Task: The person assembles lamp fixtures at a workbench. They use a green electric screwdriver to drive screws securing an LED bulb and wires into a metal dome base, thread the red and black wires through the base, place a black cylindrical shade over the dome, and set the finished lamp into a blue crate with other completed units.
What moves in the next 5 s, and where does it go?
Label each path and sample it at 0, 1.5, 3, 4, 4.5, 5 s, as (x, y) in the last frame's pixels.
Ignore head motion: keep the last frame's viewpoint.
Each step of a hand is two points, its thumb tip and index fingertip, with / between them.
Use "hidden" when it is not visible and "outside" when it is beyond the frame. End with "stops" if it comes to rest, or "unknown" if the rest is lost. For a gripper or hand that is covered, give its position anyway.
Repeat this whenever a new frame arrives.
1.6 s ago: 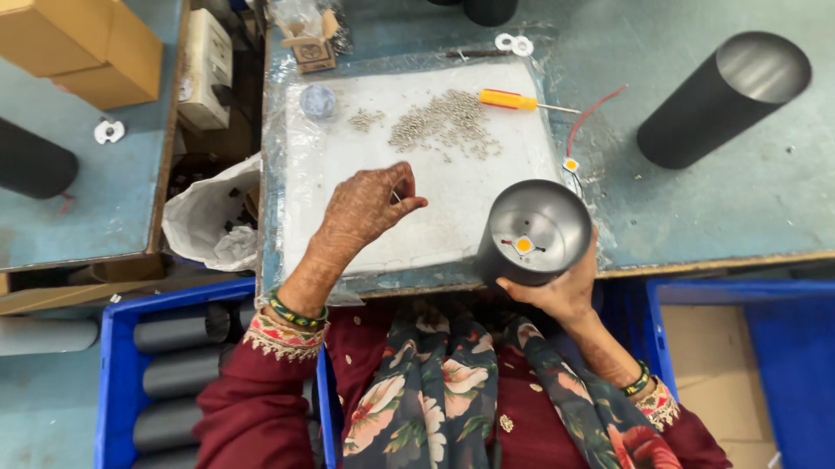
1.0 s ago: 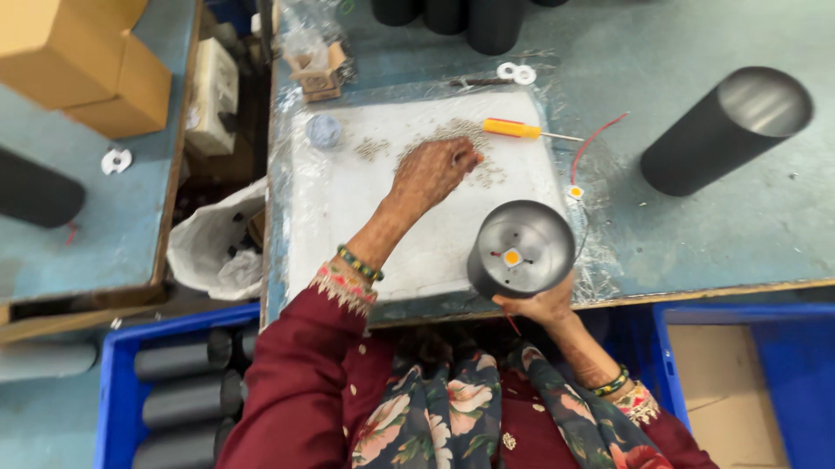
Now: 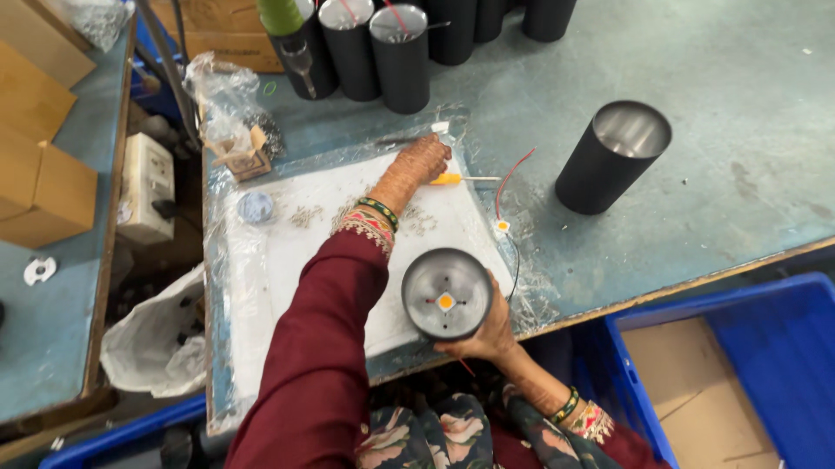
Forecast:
black cylindrical lamp housing with LED: (447, 296) (476, 286) (478, 294) (476, 295) (470, 302) (459, 299)
white plastic LED holder ring: hidden (361, 287) hidden hidden (448, 305) (442, 302)
left hand: (448, 166)/(454, 155) (363, 304)/(363, 275) (461, 323)/(473, 301) (474, 312)/(474, 298) (436, 363)/(444, 309) (421, 356)/(429, 322)
right hand: (440, 346)/(480, 267) (457, 340)/(482, 278) (450, 352)/(469, 280) (449, 351)/(470, 279) (451, 353)/(464, 284) (487, 354)/(485, 303)

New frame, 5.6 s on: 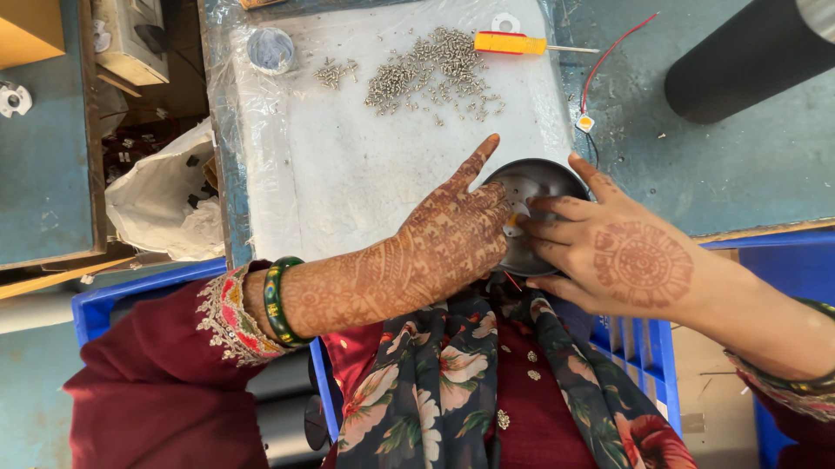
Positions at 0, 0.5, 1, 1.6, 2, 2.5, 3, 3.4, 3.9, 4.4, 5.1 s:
black cylindrical lamp housing with LED: (532, 215) (534, 208) (533, 205) (527, 207) (527, 209) (525, 209) (521, 214) (508, 207) (463, 215) (459, 223) (470, 218)
green electric screwdriver: hidden hidden hidden hidden hidden hidden hidden hidden outside outside (649, 7)
white plastic LED holder ring: (515, 220) hidden hidden hidden hidden hidden hidden (497, 220) (455, 226) (452, 232) (466, 224)
left hand: (481, 251)/(477, 242) (477, 241)/(471, 242) (477, 240)/(474, 242) (474, 243)/(472, 244) (476, 245)/(472, 242) (479, 248)/(473, 245) (482, 256)/(490, 235) (490, 271)/(499, 255) (450, 273)/(448, 261) (445, 295)/(448, 255) (451, 261)/(453, 247)
right hand: (544, 287)/(527, 241) (554, 275)/(516, 245) (557, 268)/(521, 245) (552, 277)/(517, 249) (541, 279)/(533, 250) (532, 281)/(528, 249) (553, 281)/(525, 224) (591, 128)/(589, 44) unknown

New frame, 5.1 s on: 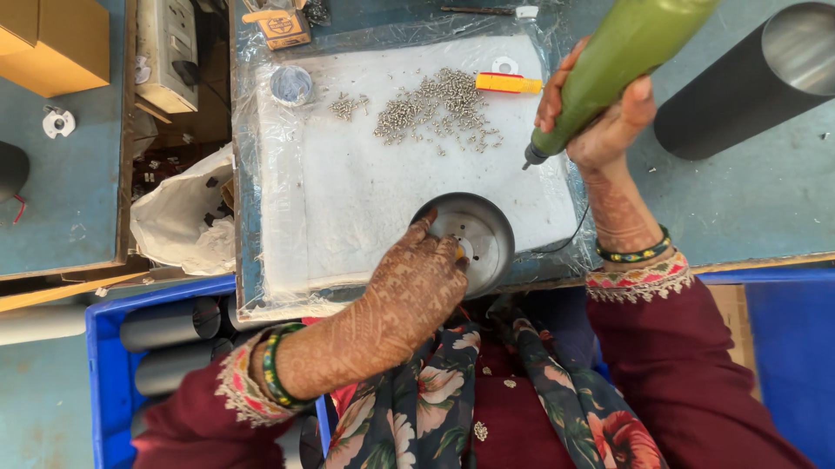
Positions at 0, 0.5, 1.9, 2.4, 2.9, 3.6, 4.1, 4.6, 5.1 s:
black cylindrical lamp housing with LED: (465, 244) (467, 251) (479, 246) stops
green electric screwdriver: (620, 59) (569, 40) (638, 135) (563, 158) (566, 154) stops
left hand: (445, 285)/(448, 271) (455, 311)/(455, 292) (458, 320)/(444, 295) (449, 292)/(446, 290) (452, 290)/(448, 289) (451, 293)/(447, 293) (454, 292)/(448, 292) stops
right hand: (655, 87)/(570, 71) (615, 56)/(541, 36) (767, 68)/(626, 83) (747, 145)/(553, 142) (739, 144)/(553, 141) (725, 152)/(549, 141) (735, 151)/(555, 139) (743, 142)/(561, 134) (737, 128)/(563, 131)

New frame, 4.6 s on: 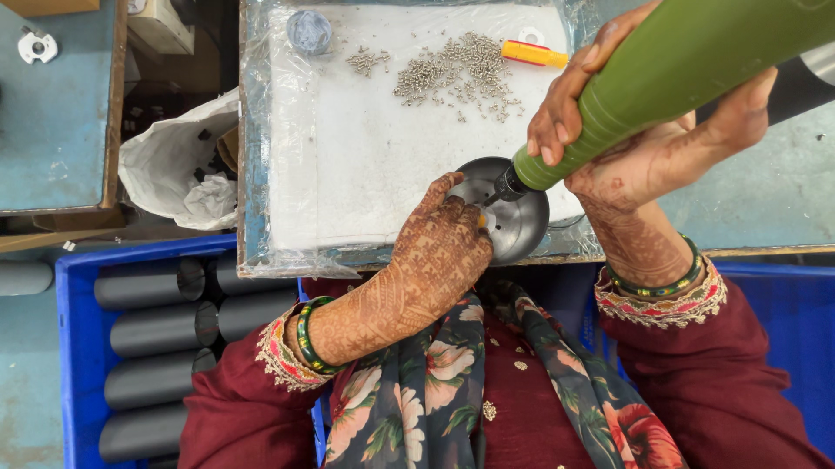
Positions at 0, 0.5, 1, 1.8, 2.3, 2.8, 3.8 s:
black cylindrical lamp housing with LED: (501, 212) (501, 213) (503, 214) (502, 215) (503, 215) (501, 217) (485, 218)
green electric screwdriver: (659, 70) (651, 76) (646, 78) (639, 85) (637, 84) (629, 93) (614, 21)
right hand: (798, 94)/(612, 85) (787, 86)/(611, 85) (777, 94)/(602, 92) (753, 111)/(583, 102) (756, 110)/(571, 99) (691, 138)/(545, 99) (677, 28)/(579, 4)

